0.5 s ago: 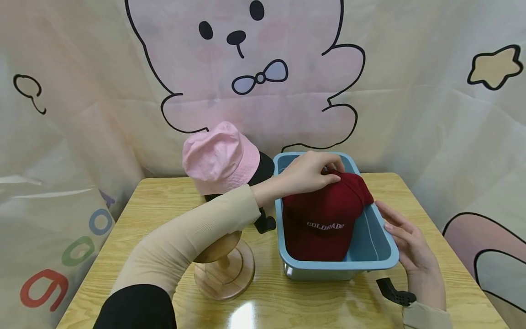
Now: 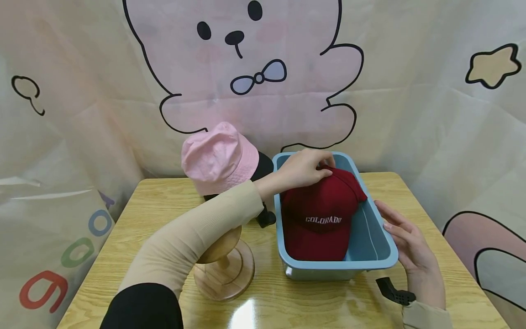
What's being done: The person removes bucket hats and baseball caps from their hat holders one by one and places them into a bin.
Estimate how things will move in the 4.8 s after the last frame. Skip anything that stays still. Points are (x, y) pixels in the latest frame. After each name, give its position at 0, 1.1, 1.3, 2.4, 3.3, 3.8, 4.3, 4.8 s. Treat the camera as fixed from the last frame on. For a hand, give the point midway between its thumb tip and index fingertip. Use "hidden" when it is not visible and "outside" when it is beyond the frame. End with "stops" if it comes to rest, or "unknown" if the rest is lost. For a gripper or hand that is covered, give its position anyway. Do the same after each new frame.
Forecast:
left hand: (338, 171) (324, 177) (322, 178) (333, 159) (300, 129) (278, 126) (256, 131) (243, 136)
right hand: (387, 215) (387, 214) (387, 214) (387, 214) (387, 215) (388, 216) (396, 220) (399, 220)

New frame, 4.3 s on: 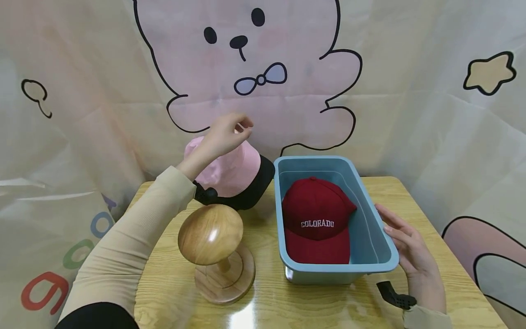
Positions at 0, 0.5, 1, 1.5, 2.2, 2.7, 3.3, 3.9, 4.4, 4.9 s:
pink bucket hat: (227, 166) (227, 166) (227, 166) (227, 166) (225, 163) (225, 162) (223, 158) (220, 146) (221, 140) (228, 136)
left hand: (254, 129) (242, 133) (230, 137) (221, 138) (217, 136) (215, 131) (214, 121) (209, 105) (210, 97) (219, 90)

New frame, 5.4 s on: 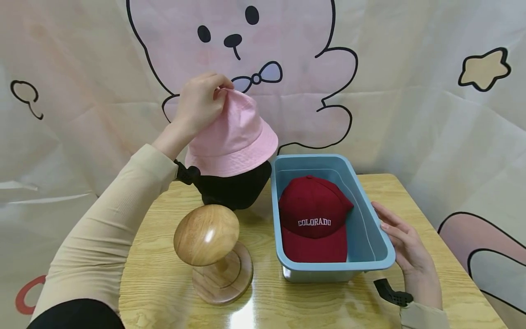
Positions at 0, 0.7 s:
pink bucket hat: (233, 135) (253, 136)
left hand: (230, 88) (250, 85)

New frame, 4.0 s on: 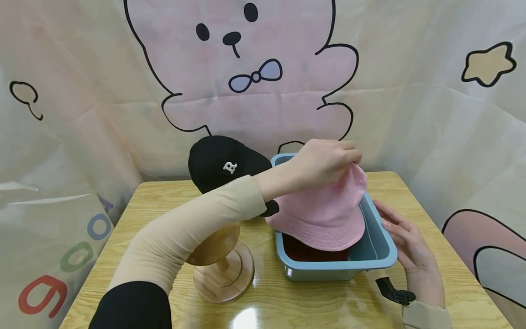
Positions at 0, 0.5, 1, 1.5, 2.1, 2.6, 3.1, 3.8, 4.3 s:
pink bucket hat: (321, 207) (337, 212) (342, 209) (328, 214) (325, 216) (320, 217) stops
left hand: (353, 162) (375, 168) (383, 165) (366, 176) (335, 200) (324, 215) (323, 219) (319, 220) (330, 208)

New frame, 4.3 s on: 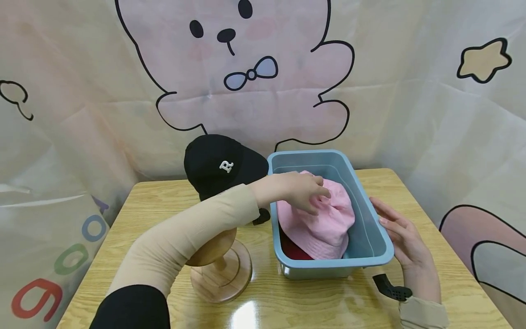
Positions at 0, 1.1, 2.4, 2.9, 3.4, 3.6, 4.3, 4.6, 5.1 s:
left hand: (327, 207) (302, 150) (248, 143) (230, 139) (211, 140) (204, 140) (195, 145) stops

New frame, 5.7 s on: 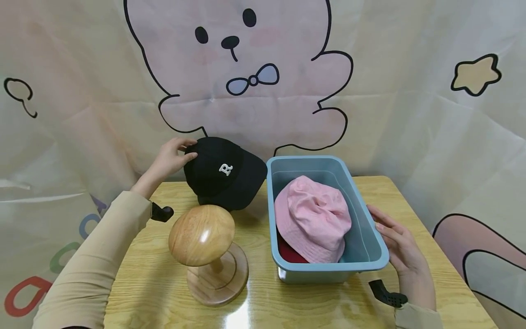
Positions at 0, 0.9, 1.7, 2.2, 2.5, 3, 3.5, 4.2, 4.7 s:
black baseball cap with R logo: (224, 173) (218, 175) (216, 171) (217, 168) (217, 166) (219, 167) (223, 164) (228, 156) (239, 157)
left hand: (198, 147) (203, 144) (211, 139) (212, 133) (213, 130) (216, 129) (220, 125) (226, 114) (238, 112)

